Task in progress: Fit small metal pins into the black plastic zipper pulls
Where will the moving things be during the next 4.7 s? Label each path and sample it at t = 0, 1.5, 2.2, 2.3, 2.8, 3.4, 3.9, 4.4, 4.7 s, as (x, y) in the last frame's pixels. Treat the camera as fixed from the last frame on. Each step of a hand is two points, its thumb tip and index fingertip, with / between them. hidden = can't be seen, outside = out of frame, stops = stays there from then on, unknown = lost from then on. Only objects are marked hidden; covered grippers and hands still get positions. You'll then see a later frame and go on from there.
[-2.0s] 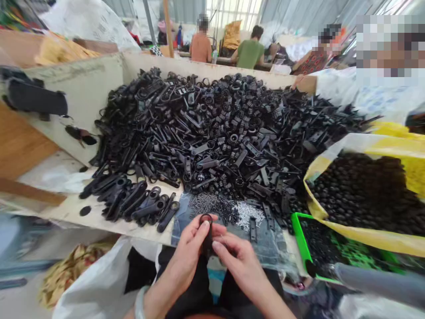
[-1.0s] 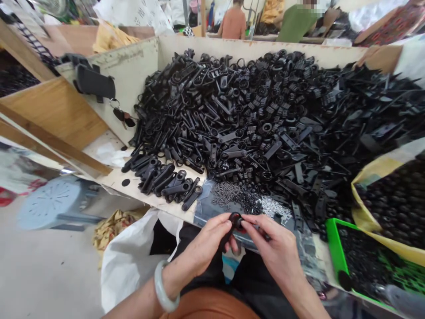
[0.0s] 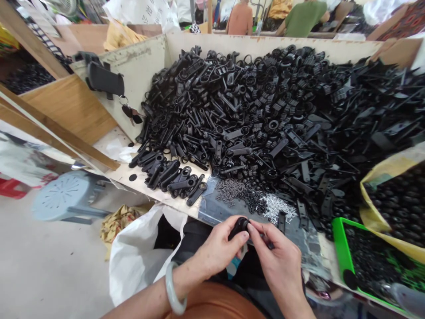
black plastic zipper pull with ring end: (237, 229) outside (226, 269) (227, 265) (228, 249) (218, 207) (229, 208) (210, 212) (211, 211)
thin metal pick tool: (263, 238) hidden hidden hidden hidden (262, 209) (248, 203) (265, 218) (247, 219)
small ribbed black plastic ring: (242, 224) (243, 298) (230, 254) (230, 251) (231, 240) (223, 202) (233, 206) (213, 206) (214, 205)
left hand: (250, 233)/(253, 227) outside/(248, 318) (233, 274)/(230, 260) (234, 269)/(231, 259) (237, 254)/(232, 248) (224, 209)/(223, 206) (228, 209)/(231, 215) (224, 208)/(222, 215) (230, 207)/(223, 214)
right hand: (250, 226)/(245, 225) (253, 295)/(237, 282) (237, 256)/(227, 240) (236, 256)/(227, 239) (236, 245)/(229, 231) (255, 205)/(250, 207) (250, 201)/(246, 205) (256, 215)/(249, 215) (246, 217)/(241, 220)

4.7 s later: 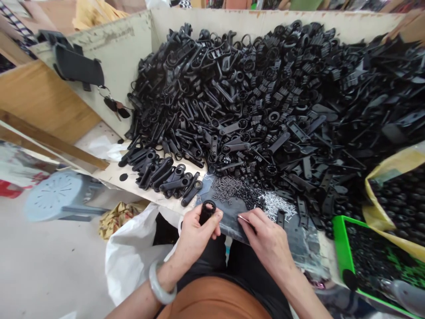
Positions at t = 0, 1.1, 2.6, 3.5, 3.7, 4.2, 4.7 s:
black plastic zipper pull with ring end: (205, 214) (217, 223) (228, 231) (225, 222) stops
thin metal pick tool: (244, 220) (250, 231) (247, 237) (247, 233) (246, 226) (234, 229) (233, 228)
small ribbed black plastic ring: (209, 207) (220, 215) (232, 222) (229, 217) stops
left hand: (226, 210)/(218, 216) (238, 221)/(231, 229) (231, 249)/(234, 236) (232, 224)/(233, 227) stops
right hand: (244, 218)/(239, 220) (240, 227)/(233, 225) (236, 230)/(239, 247) (246, 235)/(233, 221) (255, 238)/(240, 219) (249, 238)/(231, 226) (247, 237)/(229, 223)

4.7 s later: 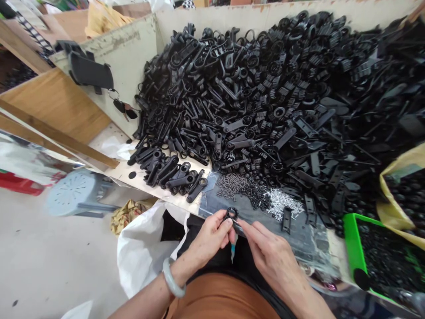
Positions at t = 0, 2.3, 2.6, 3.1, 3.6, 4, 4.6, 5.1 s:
black plastic zipper pull with ring end: (229, 217) (228, 218) (220, 211) (225, 213) (232, 213) (235, 215) (233, 208) (221, 213)
flat black plastic cover plate: hidden hidden hidden hidden (285, 188) (236, 221) (234, 216) (221, 218)
thin metal pick tool: (237, 223) hidden hidden (292, 179) (276, 193) (260, 207) (260, 210) (242, 213)
small ribbed black plastic ring: (232, 213) (232, 211) (224, 206) (226, 200) (232, 198) (233, 198) (234, 198) (220, 195)
left hand: (236, 217)/(236, 223) (236, 217)/(235, 224) (229, 212)/(229, 214) (236, 207)/(236, 207) (234, 212)/(239, 202) (236, 210)/(240, 195) (241, 206)/(242, 203) (220, 200)/(229, 208)
right hand: (251, 233)/(233, 219) (248, 228)/(239, 232) (282, 228)/(266, 220) (294, 185)/(288, 181) (293, 190)/(284, 187) (239, 212)/(240, 205) (239, 209)/(240, 215) (228, 218)/(225, 224)

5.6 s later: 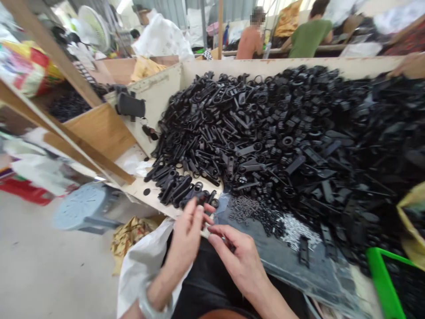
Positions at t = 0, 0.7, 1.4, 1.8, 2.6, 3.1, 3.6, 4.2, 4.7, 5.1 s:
black plastic zipper pull with ring end: (199, 204) (192, 183) hidden hidden hidden hidden hidden hidden hidden hidden
black plastic zipper pull with ring end: hidden hidden (258, 237) (251, 237) (255, 232) (257, 252) (256, 260) (258, 251) (259, 253) (262, 258)
thin metal pick tool: (213, 230) (251, 184) hidden hidden hidden hidden (297, 242) (295, 248) hidden hidden
small ribbed black plastic ring: hidden hidden hidden hidden (269, 235) (276, 252) (276, 245) (267, 248) (265, 248) (267, 251)
left hand: (203, 204)/(211, 204) (191, 185)/(194, 179) (265, 236)/(263, 236) (259, 225)/(257, 226) (273, 232)/(264, 229) (283, 265)/(271, 247) (258, 240)/(264, 247) (269, 258)/(271, 246) (276, 256)/(272, 247) (274, 259)/(275, 252)
right hand: (211, 234)/(206, 233) (259, 184)/(254, 181) (263, 244)/(259, 248) (304, 222)/(295, 218) (274, 240)/(265, 228) (283, 251)/(273, 243) (280, 243)/(270, 236) (275, 246)/(268, 242) (275, 250)/(268, 246) (280, 258)/(274, 250)

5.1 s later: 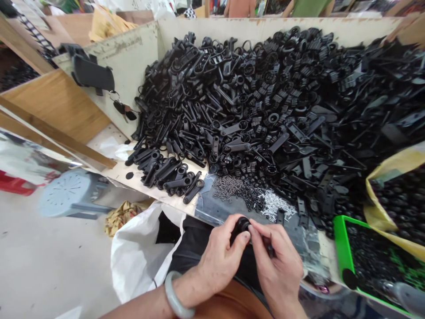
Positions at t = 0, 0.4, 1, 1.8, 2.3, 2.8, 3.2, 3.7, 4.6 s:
black plastic zipper pull with ring end: (238, 230) (238, 235) (226, 229) (223, 237) (222, 241) (222, 239) (218, 201) (208, 202) (217, 216)
thin metal pick tool: hidden hidden (248, 221) hidden hidden hidden (246, 199) (239, 196) hidden
small ribbed black plastic ring: (243, 224) (244, 230) (230, 224) (229, 222) (228, 226) (229, 225) (221, 211) (212, 196) (220, 209)
left hand: (249, 231)/(251, 225) (249, 236)/(255, 228) (235, 235)/(235, 229) (239, 236)/(237, 231) (235, 244)/(236, 239) (235, 238)/(236, 238) (219, 201)/(219, 204) (220, 201)/(220, 204) (238, 218)/(232, 224)
right hand: (254, 230)/(249, 223) (252, 231)/(257, 211) (233, 222)/(227, 214) (231, 222)/(224, 214) (232, 225)/(220, 217) (233, 226)/(223, 214) (245, 198)/(241, 201) (239, 193)/(238, 203) (238, 219)/(235, 219)

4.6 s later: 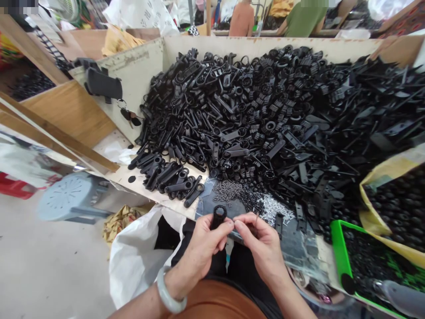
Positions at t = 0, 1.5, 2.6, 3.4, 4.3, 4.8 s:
black plastic zipper pull with ring end: (217, 219) (234, 231) (227, 221) (227, 222) (216, 213) (230, 225)
thin metal pick tool: hidden (254, 239) (235, 227) (233, 231) hidden hidden
small ribbed black plastic ring: (220, 212) (238, 223) (229, 217) (228, 218) (219, 210) (232, 211)
left hand: (237, 221)/(231, 227) (237, 246)/(241, 246) (234, 223)/(233, 228) (233, 223)/(233, 228) (225, 215)/(225, 214) (232, 217)/(238, 213)
right hand: (237, 222)/(234, 222) (243, 234)/(238, 236) (245, 237)/(232, 226) (241, 235)/(228, 233) (275, 233)/(270, 216) (290, 219)/(286, 218)

